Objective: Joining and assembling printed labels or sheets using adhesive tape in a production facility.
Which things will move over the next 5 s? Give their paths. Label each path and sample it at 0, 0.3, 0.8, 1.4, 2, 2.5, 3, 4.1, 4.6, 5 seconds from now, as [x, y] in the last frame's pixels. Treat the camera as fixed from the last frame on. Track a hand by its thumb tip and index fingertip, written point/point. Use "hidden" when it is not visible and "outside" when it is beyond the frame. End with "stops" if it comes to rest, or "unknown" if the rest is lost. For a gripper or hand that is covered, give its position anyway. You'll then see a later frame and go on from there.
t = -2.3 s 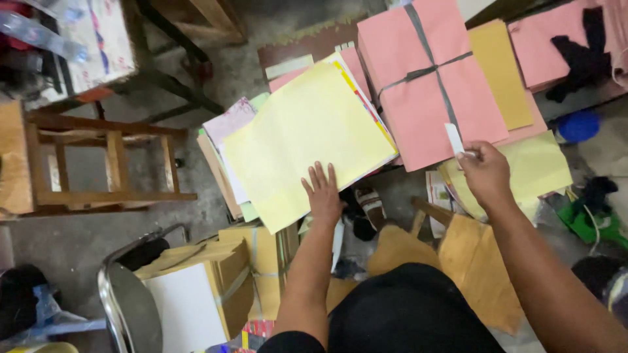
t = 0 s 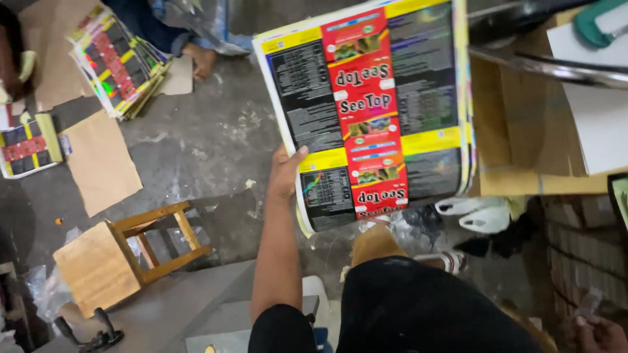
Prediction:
thin metal cutter blade: [589, 304] [550, 271] [533, 228] [569, 240] hidden hidden hidden outside outside outside
stack of yellow-backed SeeTop label sheets: [365, 113] [372, 115] [405, 123] [455, 117] [560, 143] outside outside outside outside outside
left hand: [306, 152]/[305, 138] [302, 151]/[302, 137] [312, 150]/[313, 134] [352, 114]/[356, 93] [432, 85]/[440, 65] [608, 101]/[622, 86] outside outside/[610, 212] outside/[617, 195] outside
right hand: [576, 310]/[581, 314] [545, 289]/[555, 284] [535, 246]/[524, 238] [543, 234]/[546, 224] outside outside outside outside outside outside

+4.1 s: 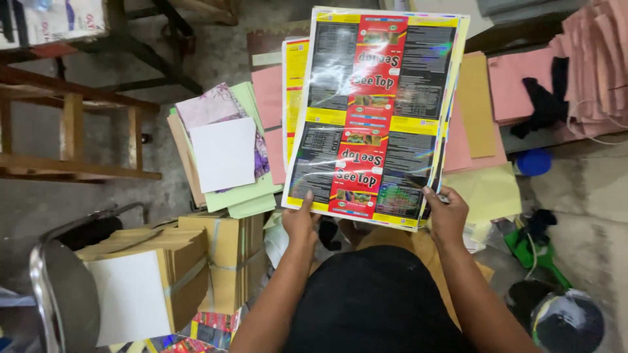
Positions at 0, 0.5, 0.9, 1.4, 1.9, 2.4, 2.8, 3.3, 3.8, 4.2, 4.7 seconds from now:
thin metal cutter blade: [438, 195] [466, 166] [485, 154] [474, 187] [467, 181] [421, 101] [475, 27] [391, 163] [394, 198] [400, 221] [390, 210]
stack of yellow-backed SeeTop label sheets: [371, 118] [358, 127] [355, 111] [347, 110] [349, 112] [359, 111] [354, 72] [338, 125] [337, 145] stops
left hand: [309, 194]/[300, 196] [285, 202]/[277, 216] [263, 143]/[267, 149] [263, 133]/[268, 141] [264, 156]/[272, 169] [254, 141]/[258, 148] [188, 87]/[145, 78] [267, 205]/[265, 209] [360, 95]/[335, 78] [385, 85]/[368, 78] [390, 113]/[374, 105]
right hand: [427, 188]/[430, 186] [462, 184]/[463, 176] [485, 171]/[486, 166] [489, 196]/[492, 193] [475, 174]/[475, 174] [422, 117]/[423, 117] [487, 18]/[501, 11] [396, 180]/[397, 182] [397, 213]/[401, 214] [396, 225]/[398, 223] [390, 218]/[392, 217]

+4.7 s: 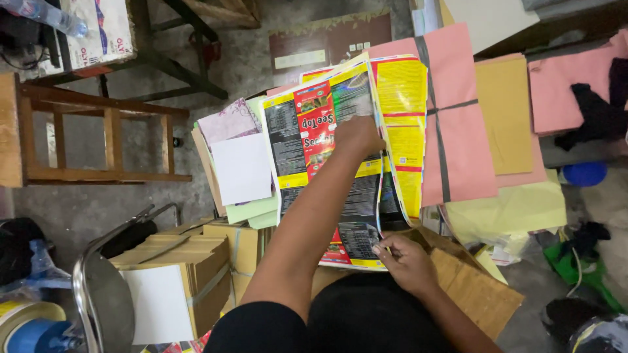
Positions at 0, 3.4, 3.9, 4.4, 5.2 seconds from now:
thin metal cutter blade: [378, 241] hidden hidden hidden [356, 134]
stack of yellow-backed SeeTop label sheets: [326, 172] hidden hidden [328, 52] [304, 74]
SeeTop label sheet section: hidden [361, 154] [353, 148] [331, 139] [354, 162]
left hand: [383, 143]/[369, 131] [316, 150]/[302, 144] [308, 141]/[294, 131] [276, 138]/[271, 135] [290, 153]/[293, 156]

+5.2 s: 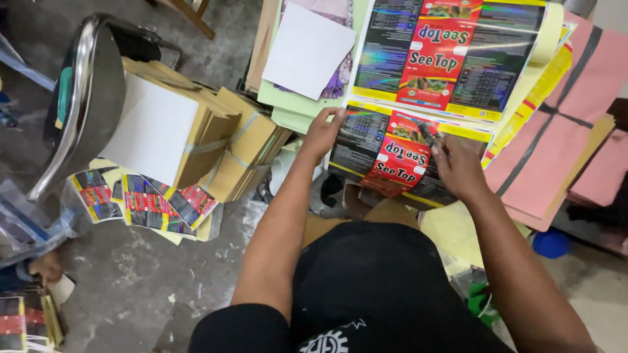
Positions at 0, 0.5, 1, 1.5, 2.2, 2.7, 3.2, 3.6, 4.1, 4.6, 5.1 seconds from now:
thin metal cutter blade: [428, 134] [378, 108] [330, 98] hidden hidden hidden [466, 124] [470, 121] [355, 124] [158, 71] outside
SeeTop label sheet section: [404, 157] [400, 156] [395, 155] [384, 159] [390, 151] [383, 152] [378, 147] [357, 137] [216, 89] [44, 211] [62, 93]
left hand: [345, 114]/[342, 117] [343, 116]/[338, 111] [335, 112]/[328, 107] [331, 113]/[325, 109] [330, 112]/[326, 106] [323, 115]/[318, 112] [313, 117]/[310, 114] [274, 123]/[270, 119] [13, 133]/[24, 115] outside outside
right hand: [435, 149]/[441, 148] [396, 117]/[399, 113] [351, 103]/[346, 99] [368, 110]/[363, 104] [437, 122]/[425, 110] [470, 134]/[461, 125] [492, 141]/[485, 134] [486, 139]/[486, 137] [368, 128]/[365, 129] [174, 85]/[181, 73] outside

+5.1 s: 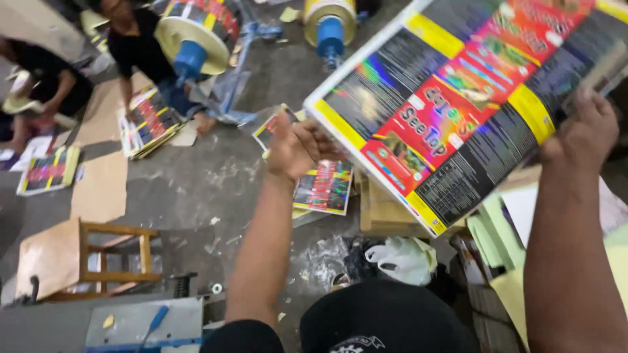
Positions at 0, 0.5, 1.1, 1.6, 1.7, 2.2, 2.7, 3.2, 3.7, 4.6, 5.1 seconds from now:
thin metal cutter blade: [574, 98] [522, 103] [505, 117] [341, 142] [327, 143] [368, 168] [411, 135] [371, 175] [363, 174] [404, 158] [423, 152]
SeeTop label sheet section: [466, 88] [425, 123] [426, 122] [411, 130] [410, 135] [354, 179] [338, 196] [330, 192] [337, 193] [337, 199] [342, 191]
left hand: [287, 114]/[334, 121] [323, 140]/[321, 143] [317, 148]/[313, 149] [310, 147]/[312, 149] [312, 148]/[313, 148] [349, 159]/[350, 147] [325, 188]/[323, 182] [332, 171]/[329, 169] [337, 177]/[330, 172] [336, 180]/[329, 179] [333, 181]/[329, 181]
right hand: [582, 91]/[585, 89] [517, 117]/[520, 115] [509, 131]/[511, 130] [352, 152]/[351, 144] [342, 153]/[340, 143] [384, 166]/[383, 164] [419, 148]/[420, 147] [408, 168]/[401, 172] [398, 172]/[389, 172] [429, 166]/[423, 158] [476, 145]/[470, 146]

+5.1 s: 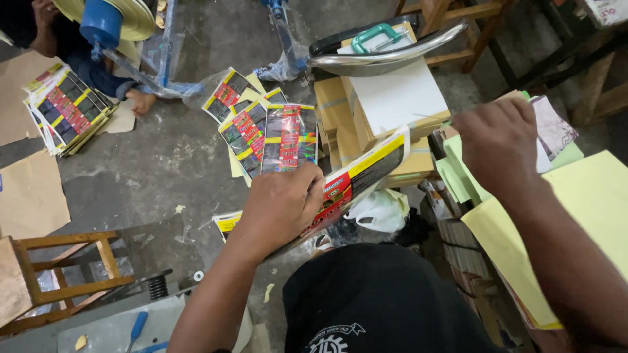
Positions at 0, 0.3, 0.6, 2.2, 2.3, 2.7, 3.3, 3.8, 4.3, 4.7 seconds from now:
thin metal cutter blade: [409, 138] [418, 132] [413, 131] hidden hidden hidden [434, 163] [432, 162] [454, 156] [486, 119]
SeeTop label sheet section: [334, 194] [347, 194] [358, 184] [522, 144] [524, 150] [452, 160] [442, 174] [444, 180] [450, 172] [453, 174]
left hand: [321, 185]/[317, 185] [336, 183]/[333, 180] [341, 178]/[333, 182] [386, 141]/[387, 137] [387, 137]/[387, 137] [397, 136]/[391, 134] [404, 145]/[396, 140] [404, 147]/[396, 143] [397, 146]/[391, 144] [395, 151]/[393, 153]
right hand: [459, 125]/[454, 126] [435, 138]/[437, 138] [428, 138]/[433, 138] unknown

